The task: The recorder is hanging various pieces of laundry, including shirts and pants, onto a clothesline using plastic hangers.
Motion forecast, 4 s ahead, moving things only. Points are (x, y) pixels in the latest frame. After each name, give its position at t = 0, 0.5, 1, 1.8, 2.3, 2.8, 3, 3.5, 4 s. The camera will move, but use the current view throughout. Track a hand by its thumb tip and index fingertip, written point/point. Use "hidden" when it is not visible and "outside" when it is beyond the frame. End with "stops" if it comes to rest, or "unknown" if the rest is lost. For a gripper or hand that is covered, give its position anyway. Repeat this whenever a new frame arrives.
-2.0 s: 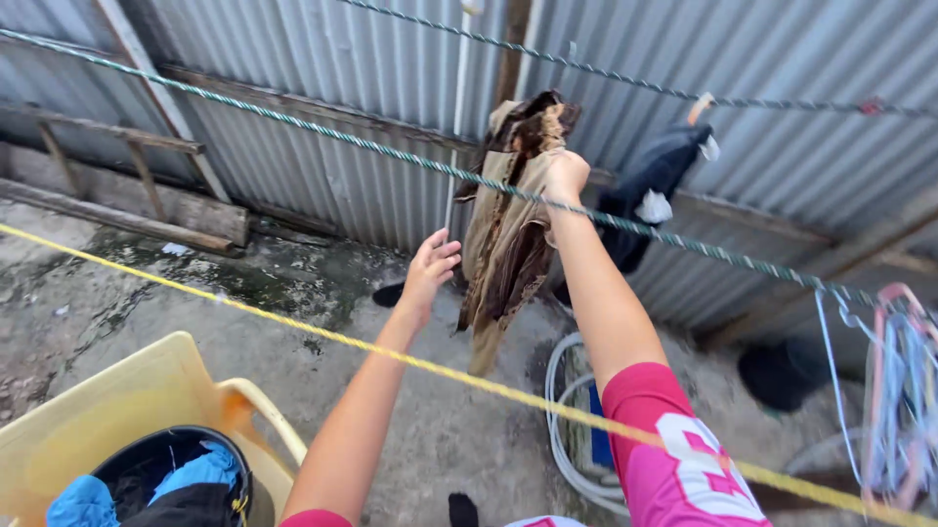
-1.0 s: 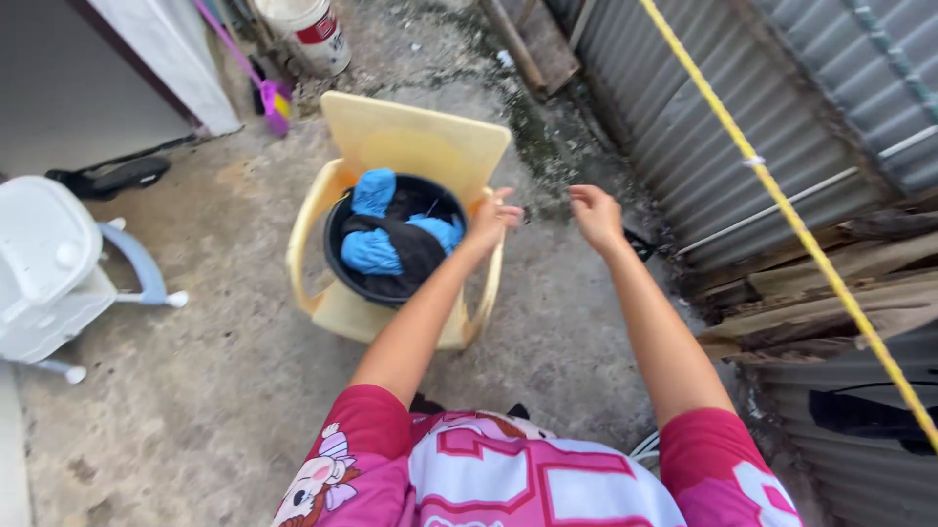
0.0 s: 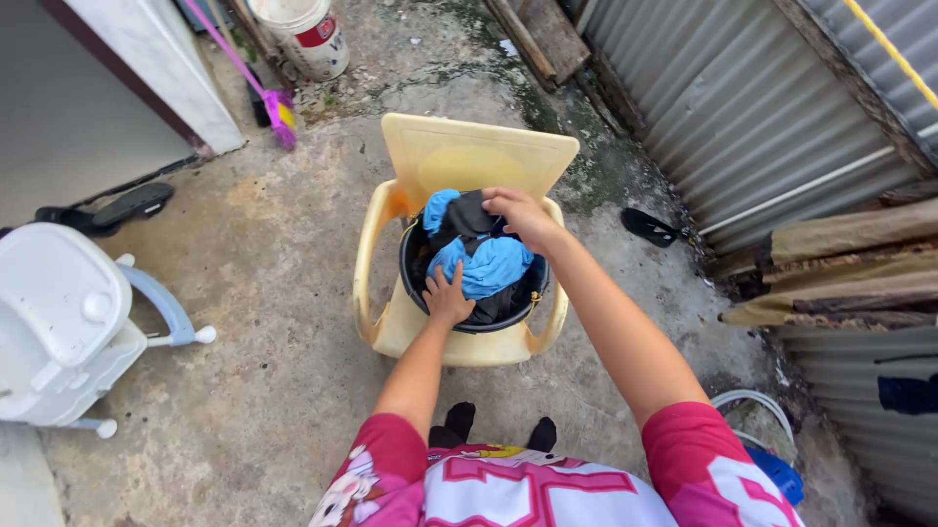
blue polo shirt: (476, 256) (512, 249) (517, 258) (717, 370) outside outside outside outside outside
left hand: (471, 296)/(459, 260) (503, 220)/(498, 216) (431, 170)/(429, 167) (541, 194)/(564, 175) (767, 396)/(800, 358) (773, 512)/(784, 456) outside/(818, 517) outside (870, 468)/(868, 492)
right hand: (487, 202)/(479, 197) (517, 277)/(542, 230) (572, 151)/(568, 144) (738, 222)/(721, 199) (781, 369)/(783, 336) outside outside outside outside

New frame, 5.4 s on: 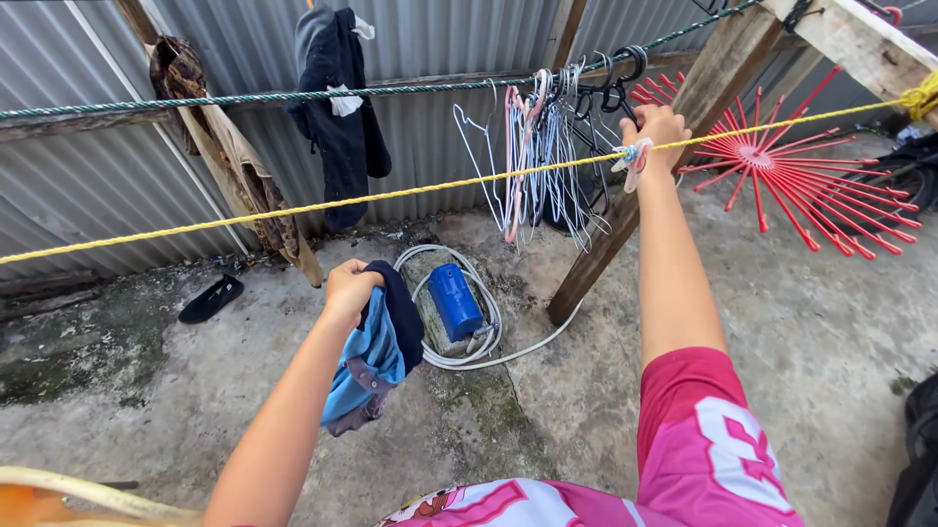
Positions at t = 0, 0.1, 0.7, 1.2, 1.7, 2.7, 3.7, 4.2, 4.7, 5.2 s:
blue polo shirt: (372, 348) (370, 348) (406, 344) (375, 372) (383, 388) (382, 388) (401, 389) (394, 389) (394, 378) (383, 374)
black plastic hanger: (627, 117) (625, 113) (642, 112) (657, 164) (650, 176) (640, 132) (634, 132) (620, 151) (622, 179) (631, 175)
left hand: (382, 280)/(376, 276) (379, 280)/(373, 276) (378, 292)/(370, 288) (371, 314)/(364, 310) (372, 333)/(368, 328) (379, 337)/(376, 330) (390, 344)/(387, 337) (390, 344)/(387, 339) (379, 335)/(375, 328) (372, 330)/(368, 325)
right hand: (628, 119)/(639, 113) (628, 122)/(638, 113) (650, 112)/(651, 102) (658, 152)/(664, 149) (651, 180)/(656, 172) (639, 142)/(644, 128) (633, 127)/(631, 143) (623, 142)/(617, 170) (621, 177)/(621, 163) (649, 147)/(628, 163)

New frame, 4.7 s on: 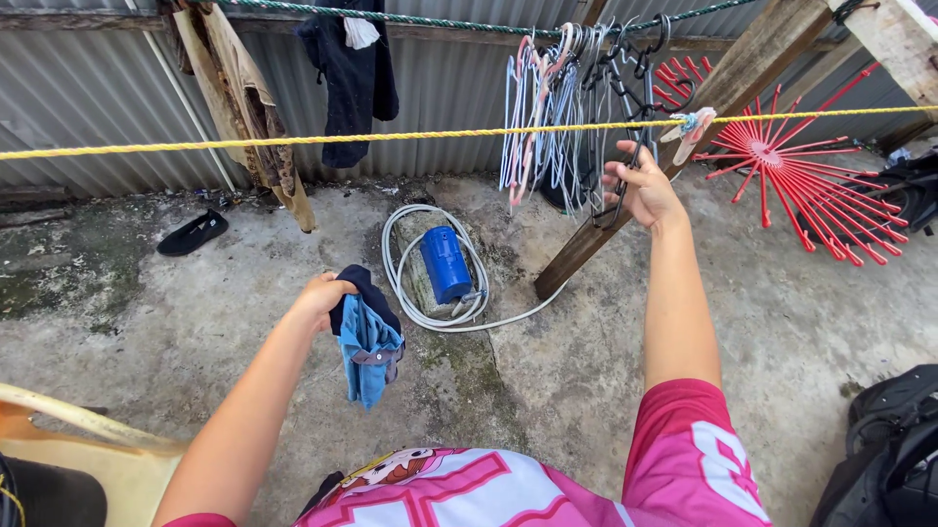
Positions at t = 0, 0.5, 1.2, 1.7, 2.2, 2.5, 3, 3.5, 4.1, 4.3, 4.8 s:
blue polo shirt: (368, 334) (357, 329) (365, 335) (359, 331) (359, 332) (364, 333) (367, 339) (350, 342) (356, 326) (364, 320) (364, 333)
black plastic hanger: (623, 161) (632, 159) (624, 112) (626, 116) (614, 129) (608, 83) (615, 101) (619, 88) (596, 112) (538, 170) (546, 208)
left hand: (357, 289)/(354, 282) (350, 283)/(348, 278) (352, 287)/(350, 283) (348, 290)/(344, 285) (350, 287)/(347, 283) (356, 288)/(355, 286) (352, 295)/(349, 292) (347, 297)/(343, 294) (337, 277)/(335, 275) (343, 272)/(342, 272) (347, 283)/(343, 282)
right hand: (622, 161)/(624, 147) (654, 135)/(631, 148) (641, 95)/(620, 115) (631, 117)/(609, 130) (621, 136)/(610, 156) (609, 78)/(606, 102) (609, 82)/(608, 115) (613, 99)/(617, 103) (591, 127)/(596, 103) (550, 136)/(542, 124) (603, 183)/(592, 182)

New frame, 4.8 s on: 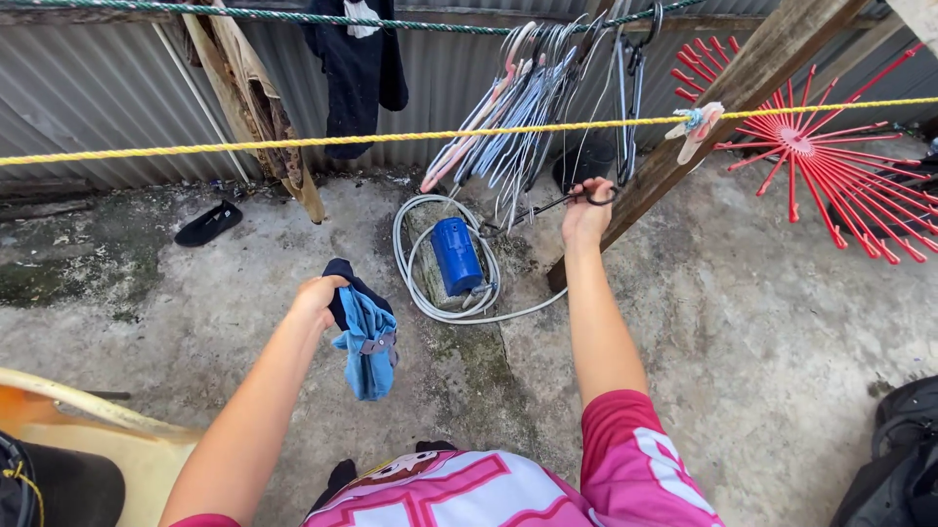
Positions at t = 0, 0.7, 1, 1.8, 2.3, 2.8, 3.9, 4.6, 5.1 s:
blue polo shirt: (365, 331) (385, 330) (394, 303) (329, 281) (342, 306) (297, 313) (271, 308) (199, 296) (198, 274)
black plastic hanger: (550, 205) (540, 266) (489, 291) (411, 244) (322, 271) (309, 231) (227, 246) (77, 247) (60, 216)
left hand: (348, 280)/(344, 279) (372, 279)/(368, 276) (386, 238)/(385, 245) (232, 204)/(223, 201) (252, 247)/(230, 242) (265, 267)/(247, 243) (192, 266)/(176, 253) (39, 266)/(40, 260) (30, 239)/(21, 233)
right hand: (609, 179)/(597, 178) (630, 273)/(602, 261) (526, 250)/(519, 258) (504, 206)/(474, 231) (320, 218)/(329, 246) (313, 186)/(310, 216) (327, 257)/(324, 241) (258, 260)/(280, 239) (256, 168)/(263, 169)

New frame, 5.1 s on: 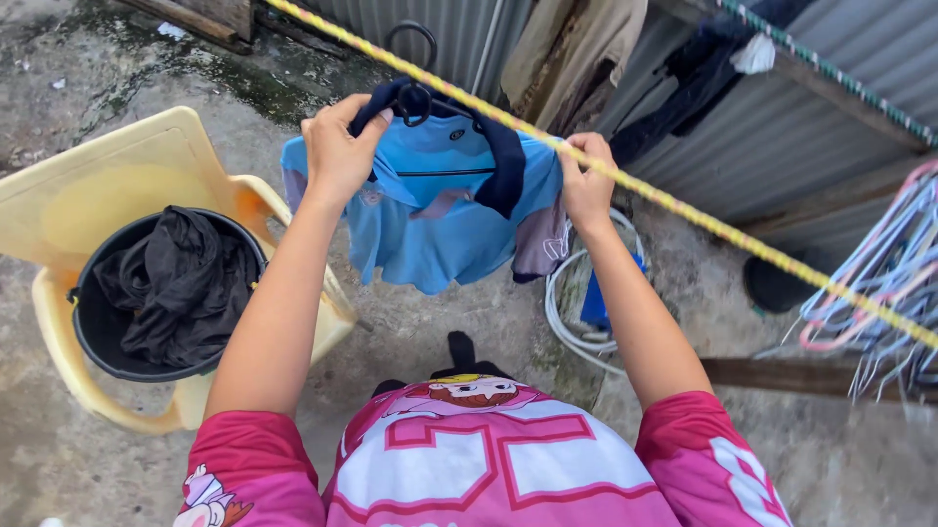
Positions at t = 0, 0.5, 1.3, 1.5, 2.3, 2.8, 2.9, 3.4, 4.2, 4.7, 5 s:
blue polo shirt: (437, 190) (454, 153) (392, 174) (393, 179) outside outside (493, 56) stops
black plastic hanger: (416, 105) (440, 71) (390, 92) (405, 90) outside hidden hidden hidden hidden hidden hidden
black pants: (173, 288) (173, 288) (173, 288) (173, 288) (173, 288) (173, 288) (173, 288) (173, 288) (237, 274) (255, 305) (178, 286)
left hand: (388, 114)/(381, 103) (424, 97)/(410, 91) (367, 108)/(354, 100) (382, 109)/(368, 97) (437, 55)/(405, 7) (374, 126)/(333, 94) (342, 177)/(302, 155) (276, 340)/(248, 339) (291, 338)/(266, 329) (274, 312)/(275, 291) (205, 318)/(196, 297)
right hand: (569, 141)/(573, 145) (550, 84)/(547, 85) (457, 120)/(460, 96) (460, 131)/(476, 124) outside outside outside (333, 214)/(305, 194) (307, 236)/(295, 243) (306, 220)/(288, 231) (313, 233)/(295, 244)

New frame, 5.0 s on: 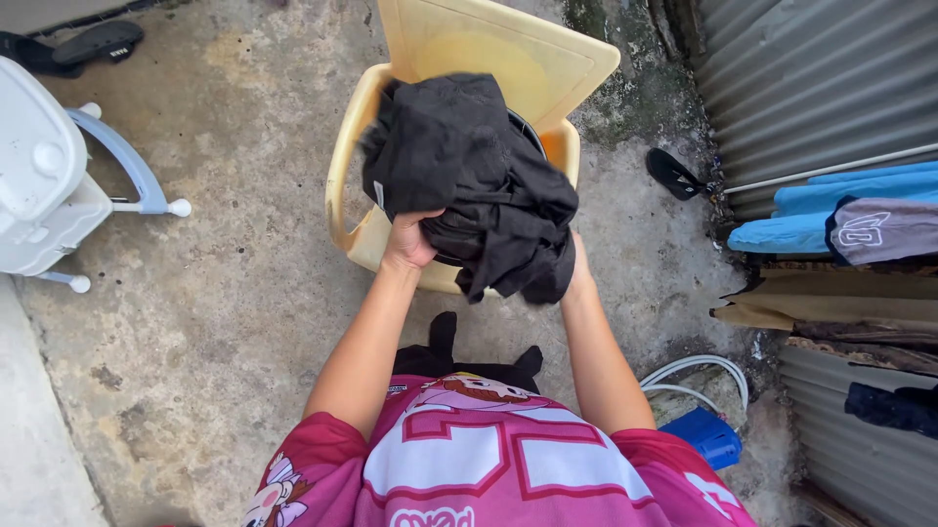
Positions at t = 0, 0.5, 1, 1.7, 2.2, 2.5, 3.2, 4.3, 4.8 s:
black pants: (469, 183) (483, 226) (555, 290) (806, 510) outside outside outside outside outside
left hand: (438, 207)/(444, 182) (500, 256)/(506, 226) (471, 228)/(522, 214) (723, 424)/(744, 380) (733, 444)/(729, 445) (772, 521)/(778, 470) (716, 467)/(748, 411) (779, 372)/(779, 374) (843, 411)/(836, 420)
right hand: (552, 213)/(530, 205) (543, 230)/(531, 210) (576, 368)/(572, 309) (913, 481)/(881, 428) outside outside outside outside outside

